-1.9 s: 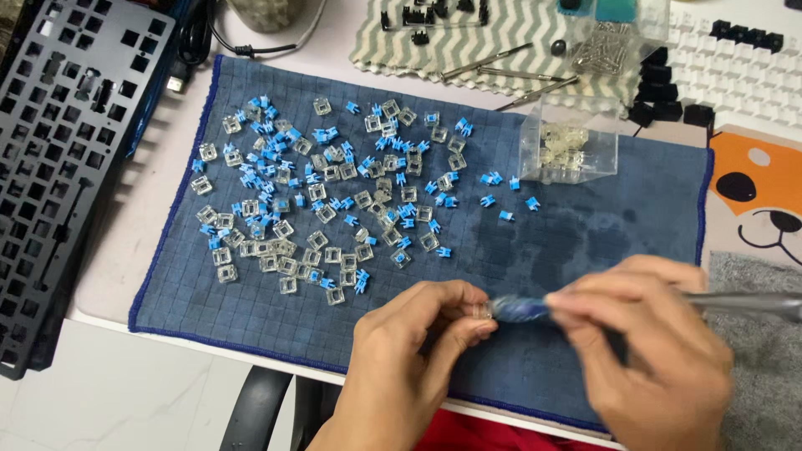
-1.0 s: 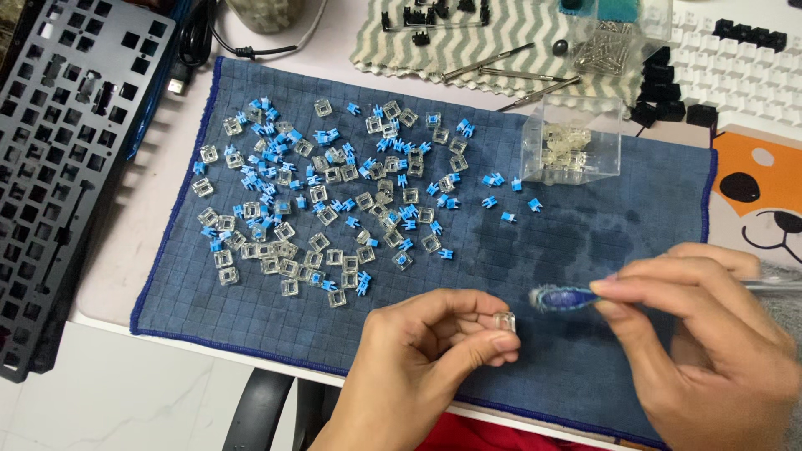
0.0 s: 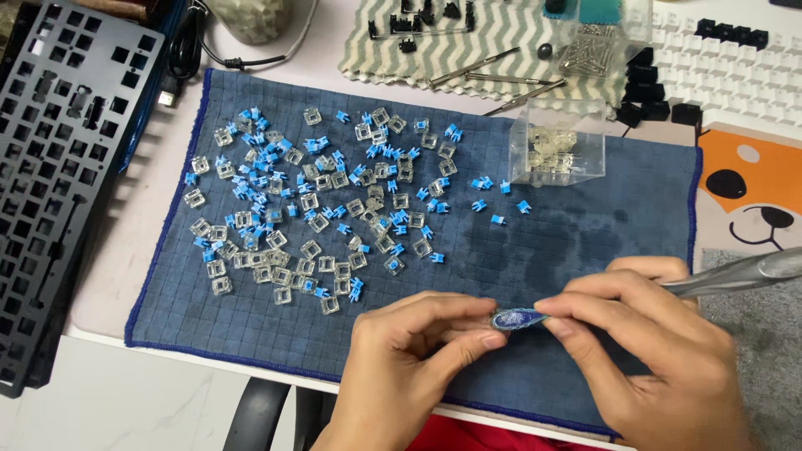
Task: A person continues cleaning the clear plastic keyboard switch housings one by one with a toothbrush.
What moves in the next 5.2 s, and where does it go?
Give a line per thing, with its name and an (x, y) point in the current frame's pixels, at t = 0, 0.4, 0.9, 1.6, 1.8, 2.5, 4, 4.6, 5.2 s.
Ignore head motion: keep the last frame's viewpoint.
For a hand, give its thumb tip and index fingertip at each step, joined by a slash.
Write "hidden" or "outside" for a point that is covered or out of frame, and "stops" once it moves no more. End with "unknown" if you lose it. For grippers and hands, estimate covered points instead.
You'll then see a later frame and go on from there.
toothbrush with gray handle and blue head: (654, 291) (677, 279) (636, 304) (667, 269) (655, 271) (643, 267) (634, 265) (681, 286) (636, 312)
clear plastic switch housing: (494, 321) (496, 320) (483, 338) hidden hidden hidden hidden hidden hidden
clear plastic switch housing: (416, 219) (416, 219) (416, 219) (416, 219) (416, 219) (416, 219) hidden (466, 317) (470, 337)
left hand: (500, 342)/(498, 313) (500, 344)/(486, 294) (496, 356)/(403, 238) (447, 341)/(446, 330) (433, 327)/(431, 319) (478, 344)/(476, 331) (419, 217)/(412, 214) (464, 339)/(475, 310) (491, 359)/(482, 334)
right hand: (552, 309)/(544, 311) (581, 308)/(579, 305) (523, 326)/(516, 328) (570, 282)/(567, 285) (563, 280)/(560, 284) (550, 288)/(551, 288) (547, 285)/(541, 279) (584, 299)/(582, 279) (519, 331)/(515, 323)

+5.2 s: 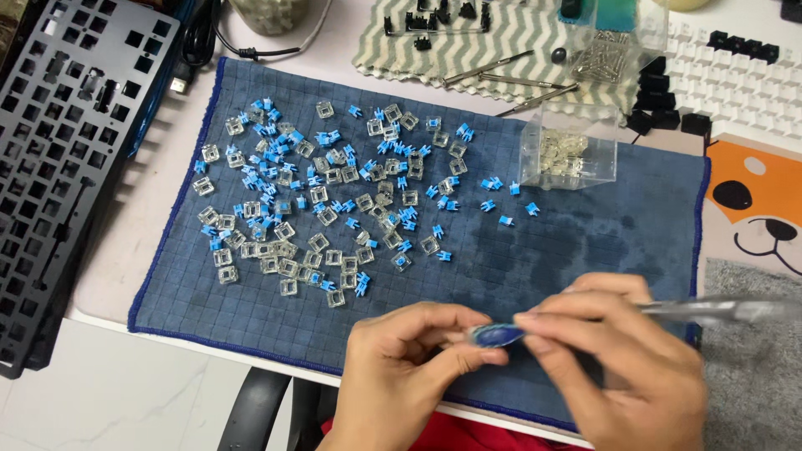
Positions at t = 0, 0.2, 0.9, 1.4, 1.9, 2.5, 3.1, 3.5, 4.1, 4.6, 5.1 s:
toothbrush with gray handle and blue head: (642, 313) (623, 307) (625, 314) (643, 310) (647, 308) (664, 293) (632, 300) (657, 306) (671, 302) stops
clear plastic switch housing: (472, 335) (475, 327) (470, 335) (490, 322) (489, 325) (484, 319) (485, 337) (500, 317) (502, 319) (489, 320) (504, 321)
left hand: (494, 356)/(486, 330) (483, 341)/(481, 325) (479, 337)/(483, 325) (498, 337)/(491, 318) (498, 339)/(495, 324) (488, 332)/(481, 319) (508, 340)/(513, 315) (504, 346)/(500, 304) (506, 342)/(507, 311) (491, 338)/(502, 310) (500, 338)/(511, 314)
right hand: (524, 329)/(520, 320) (515, 331)/(510, 319) (514, 332)/(510, 323) (542, 312)/(538, 306) (546, 316)/(535, 312) (568, 294)/(562, 289) (536, 332)/(527, 323) (553, 322)/(550, 317) (566, 311)/(566, 307) (554, 320)/(550, 315) (555, 320)/(542, 316)

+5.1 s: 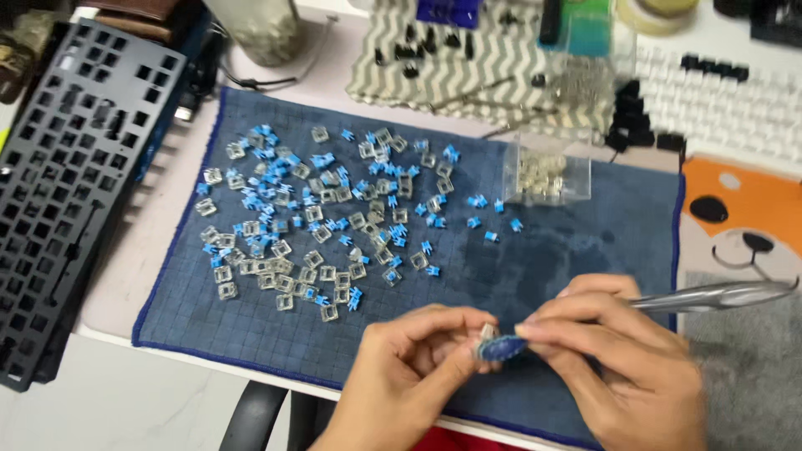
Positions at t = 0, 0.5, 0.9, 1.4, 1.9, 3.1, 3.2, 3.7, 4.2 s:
toothbrush with gray handle and blue head: (637, 308) (655, 294) (637, 284) (643, 287) (640, 303) (588, 314) (612, 312) (588, 317) (527, 311)
clear plastic switch housing: hidden hidden hidden hidden (441, 328) (427, 341) (422, 344) (418, 337) (416, 337)
left hand: (482, 350)/(494, 327) (551, 174)/(566, 134) (428, 181)/(426, 170) (435, 199)/(453, 177) (453, 348)/(435, 280) (439, 361)/(405, 267) (429, 364)/(426, 332) (414, 355)/(414, 347) (403, 367)/(418, 342)
right hand: (531, 331)/(520, 328) (563, 298)/(551, 290) (552, 295)/(541, 285) (554, 294)/(546, 285) (547, 311)/(545, 304) (500, 323)/(498, 318) (532, 312)/(533, 310) (503, 322)/(499, 319) (442, 323)/(434, 323)

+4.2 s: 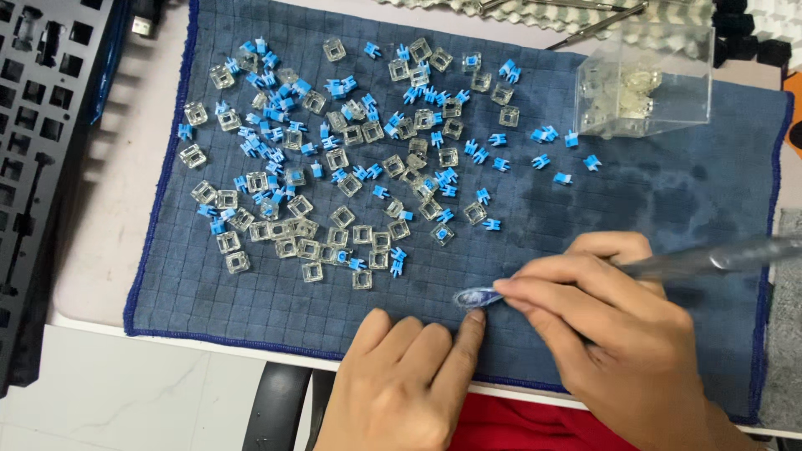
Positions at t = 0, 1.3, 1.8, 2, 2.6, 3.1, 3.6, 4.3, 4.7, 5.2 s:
toothbrush with gray handle and blue head: (633, 269) (667, 269) (664, 267) (658, 256) (650, 260) (705, 265) (722, 278) (722, 293) (764, 274) outside
clear plastic switch housing: (474, 304) (478, 309) (480, 312) (479, 310) (482, 319) (484, 318) (484, 318) (525, 335) (554, 325) (557, 315)
left hand: (464, 342)/(478, 309) (481, 318)/(483, 267) (487, 327)/(475, 303) (486, 327)/(476, 300) (489, 340)/(473, 293) (483, 334)/(477, 267) (475, 342)/(477, 291) (529, 343)/(527, 330) (574, 337)/(565, 315) (583, 324)/(593, 304)
right hand: (511, 288)/(501, 288) (535, 297)/(535, 297) (532, 294)/(525, 300) (540, 286)/(530, 291) (535, 288)/(523, 290) (595, 272)/(588, 275) (607, 286)/(600, 288) (587, 315)/(581, 314) (626, 292)/(629, 296) (643, 300)/(633, 299)

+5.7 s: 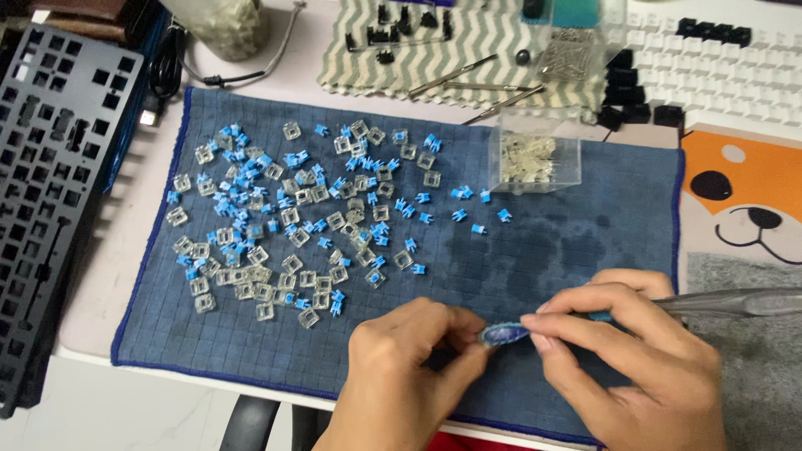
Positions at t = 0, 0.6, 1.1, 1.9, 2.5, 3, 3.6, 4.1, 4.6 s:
toothbrush with gray handle and blue head: (652, 309) (681, 290) (640, 284) (624, 290) (634, 290) (643, 293) (641, 294) (639, 293) (625, 305)
clear plastic switch housing: (375, 278) (375, 278) (375, 278) (375, 278) hidden hidden hidden hidden (421, 335)
left hand: (482, 344)/(480, 338) (531, 165)/(528, 104) (349, 265)/(351, 254) (361, 278)/(356, 249) (362, 251)/(379, 217) (403, 236)/(387, 237) (387, 220)/(397, 222) (371, 228)/(381, 231) (412, 343)/(413, 321)
right hand: (538, 320)/(528, 324) (571, 290)/(562, 289) (555, 283)/(555, 285) (551, 283)/(552, 287) (550, 290)/(550, 294) (549, 295)/(547, 295) (548, 296)/(546, 297) (549, 294)/(547, 295) (536, 307)/(539, 308)

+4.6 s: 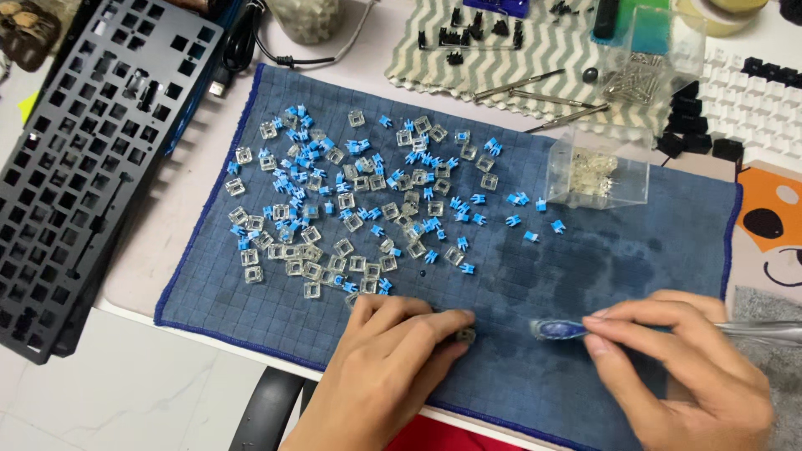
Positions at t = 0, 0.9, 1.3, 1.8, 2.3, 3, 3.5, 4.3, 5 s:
toothbrush with gray handle and blue head: (687, 330) (593, 308) (623, 303) (618, 299) (615, 309) (610, 307) (619, 322) (629, 315) (614, 317)
left hand: (462, 340)/(466, 318) (469, 345)/(454, 277) (466, 348)/(448, 273) (471, 351)/(423, 257) (471, 350)/(418, 259) (470, 354)/(423, 262) (472, 348)/(423, 253) (473, 361)/(462, 317) (465, 358)/(448, 273)
right hand: (588, 321)/(592, 322) (511, 330)/(495, 330) (540, 314)/(519, 313) (532, 311)/(514, 312) (523, 322)/(507, 324) (516, 321)/(503, 326) (539, 317)/(519, 327) (551, 315)/(545, 317) (526, 330)/(515, 337)

